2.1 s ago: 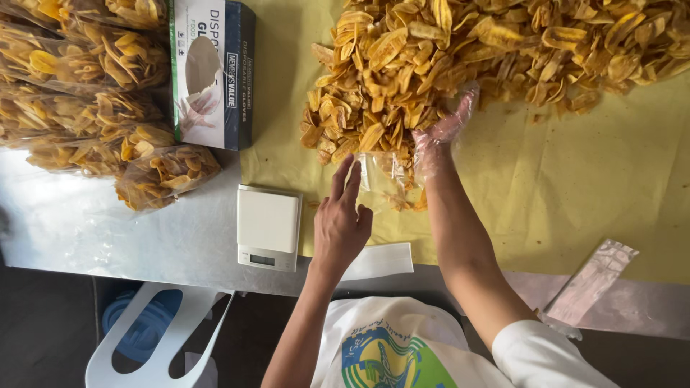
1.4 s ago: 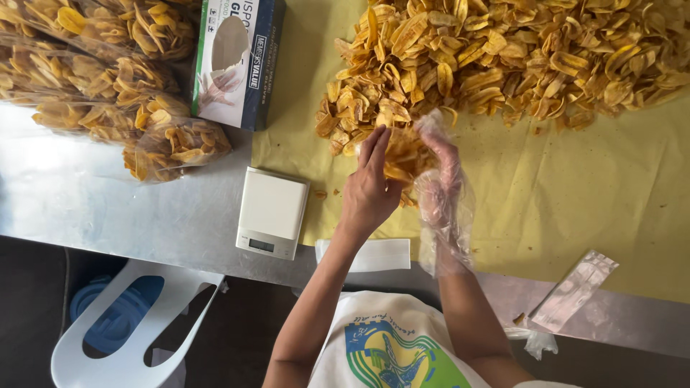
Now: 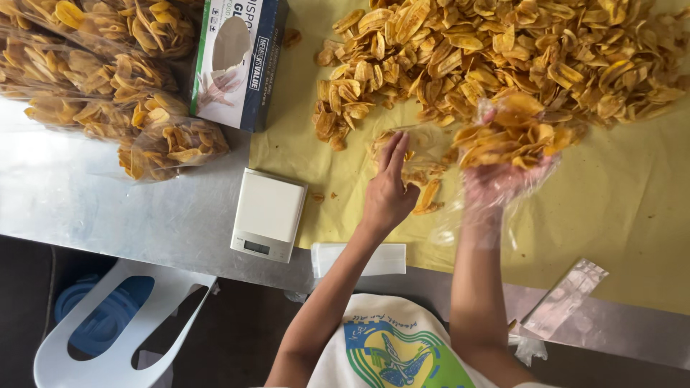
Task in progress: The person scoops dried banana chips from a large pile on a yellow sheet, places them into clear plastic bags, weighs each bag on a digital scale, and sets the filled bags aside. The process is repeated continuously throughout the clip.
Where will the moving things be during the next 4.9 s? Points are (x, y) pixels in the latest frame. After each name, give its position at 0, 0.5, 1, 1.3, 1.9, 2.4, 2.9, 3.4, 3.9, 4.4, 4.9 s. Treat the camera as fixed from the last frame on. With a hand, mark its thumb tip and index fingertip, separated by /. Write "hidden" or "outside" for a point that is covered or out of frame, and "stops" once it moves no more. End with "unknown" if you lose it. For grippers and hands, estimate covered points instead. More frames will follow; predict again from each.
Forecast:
clear plastic bag of banana chips: (408, 153) (408, 167) (349, 204) (276, 229) (243, 239) stops
left hand: (406, 187)/(403, 134) (403, 196)/(398, 144) (329, 234)/(337, 195) (262, 244)/(257, 209) (241, 241)/(234, 221) (214, 263)/(205, 249) (231, 262)/(227, 247) (231, 253)/(222, 235) (229, 260)/(221, 244) (229, 265)/(224, 252) (230, 262)/(226, 248)
right hand: (545, 157)/(523, 117) (438, 194)/(457, 151) (512, 168)/(538, 155) (448, 142)/(476, 114) (454, 165)/(464, 146) (440, 177)/(449, 170) (251, 247)/(254, 230) (485, 164)/(503, 156) (417, 162)/(427, 145) (428, 162)/(428, 162) (289, 227)/(282, 227)

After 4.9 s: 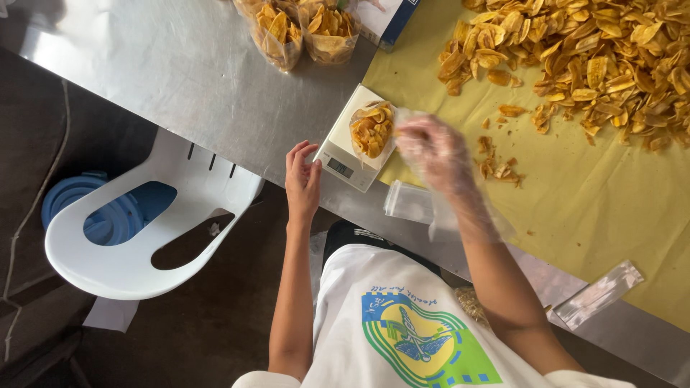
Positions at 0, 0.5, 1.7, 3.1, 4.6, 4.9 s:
clear plastic bag of banana chips: (371, 129) (371, 129) (371, 129) (252, 50) hidden hidden
left hand: (318, 160)/(317, 146) (318, 168)/(315, 154) (323, 157)/(323, 143) (182, 38)/outside (439, 220)/(443, 212) (435, 220)/(435, 216)
right hand: (414, 132)/(408, 129) (428, 132)/(429, 123) (422, 132)/(426, 124) (486, 153)/(485, 147) (524, 245)/(525, 239) (521, 240)/(524, 231)

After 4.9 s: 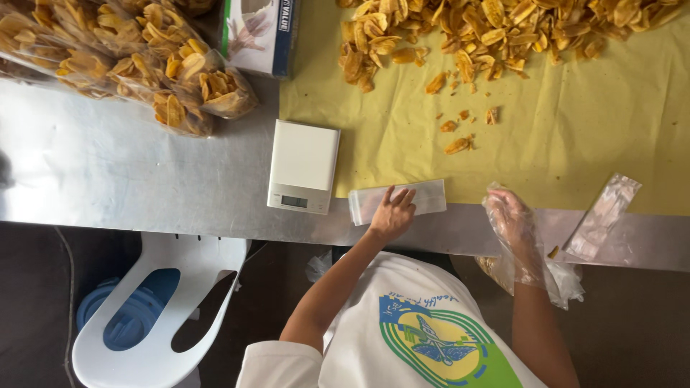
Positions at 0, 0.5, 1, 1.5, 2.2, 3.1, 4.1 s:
clear plastic bag of banana chips: hidden hidden (393, 203) (426, 167) (470, 111) (508, 26) (514, 39)
left hand: (409, 213)/(409, 208) (423, 208)/(426, 197) (423, 206)/(424, 201) (459, 190)/(470, 179) (459, 126)/(475, 107) (499, 63)/(504, 14) (496, 63)/(508, 7)
right hand: (491, 203)/(492, 193) (487, 211)/(486, 202) (469, 198)/(467, 186) (479, 181)/(460, 181) (563, 119)/(552, 109) (601, 1)/(577, 8) (567, 45)/(552, 9)

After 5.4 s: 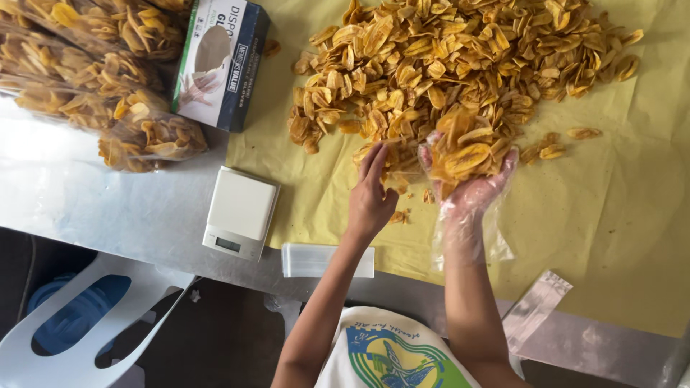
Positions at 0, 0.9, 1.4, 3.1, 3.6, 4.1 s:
clear plastic bag of banana chips: (390, 162) (231, 232) (209, 230) stops
left hand: (389, 193)/(384, 146) (223, 251)/(213, 216) (200, 248)/(191, 216) (185, 251)/(178, 235) (190, 255)/(183, 239) (202, 244)/(196, 227)
right hand: (513, 151)/(471, 123) (495, 203)/(505, 194) (459, 214)/(479, 201) (349, 193)/(353, 185) (215, 233)/(209, 225) (255, 210)/(259, 208)

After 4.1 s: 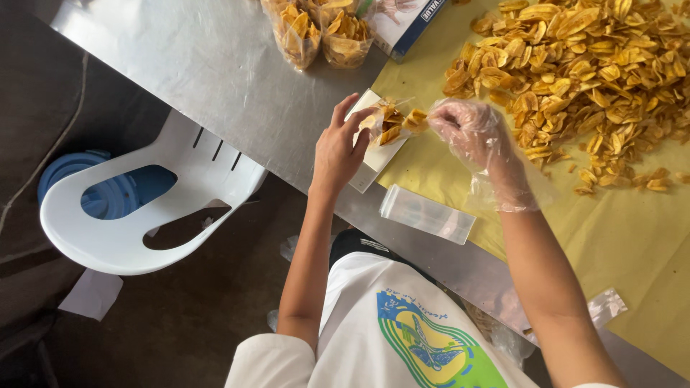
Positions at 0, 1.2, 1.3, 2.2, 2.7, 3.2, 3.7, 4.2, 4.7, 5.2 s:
clear plastic bag of banana chips: (386, 123) (386, 123) (386, 123) (224, 30) (235, 6) stops
left hand: (367, 132)/(371, 113) (352, 132)/(355, 115) (365, 126)/(368, 108) (230, 33)/outside (440, 200)/(449, 177) (439, 241)/(446, 228) (439, 243)/(440, 234) (442, 243)/(458, 231) (441, 238)/(444, 233) (452, 234)/(463, 229)
right hand: (439, 119)/(439, 120) (494, 98)/(490, 100) (463, 98)/(463, 99) (527, 219)/(529, 216) (515, 236)/(519, 232) (522, 270)/(529, 265) (514, 272)/(516, 265) (515, 271)/(513, 265) (509, 271)/(508, 264) (508, 270)/(503, 262)

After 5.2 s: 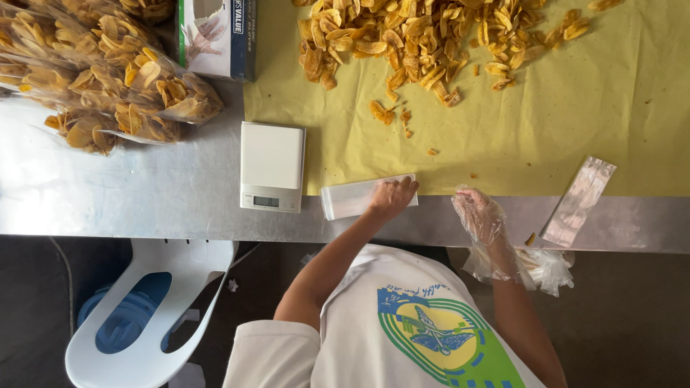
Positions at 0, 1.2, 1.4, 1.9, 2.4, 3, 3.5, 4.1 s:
clear plastic bag of banana chips: (367, 196) (392, 138) (428, 120) (428, 124) (367, 94) (421, 24) (425, 29) (438, 38)
left hand: (406, 195)/(413, 184) (433, 169)/(439, 160) (452, 179)/(463, 168) (433, 185)/(452, 173) (363, 103)/(376, 60) (409, 59)/(417, 10) (434, 54)/outside (419, 66)/(427, 10)
right hand: (470, 200)/(463, 194) (446, 173)/(440, 168) (449, 144)/(439, 135) (423, 107)/(417, 97) (421, 102)/(389, 104) (532, 11)/outside (532, 31)/outside (594, 62)/(579, 67)

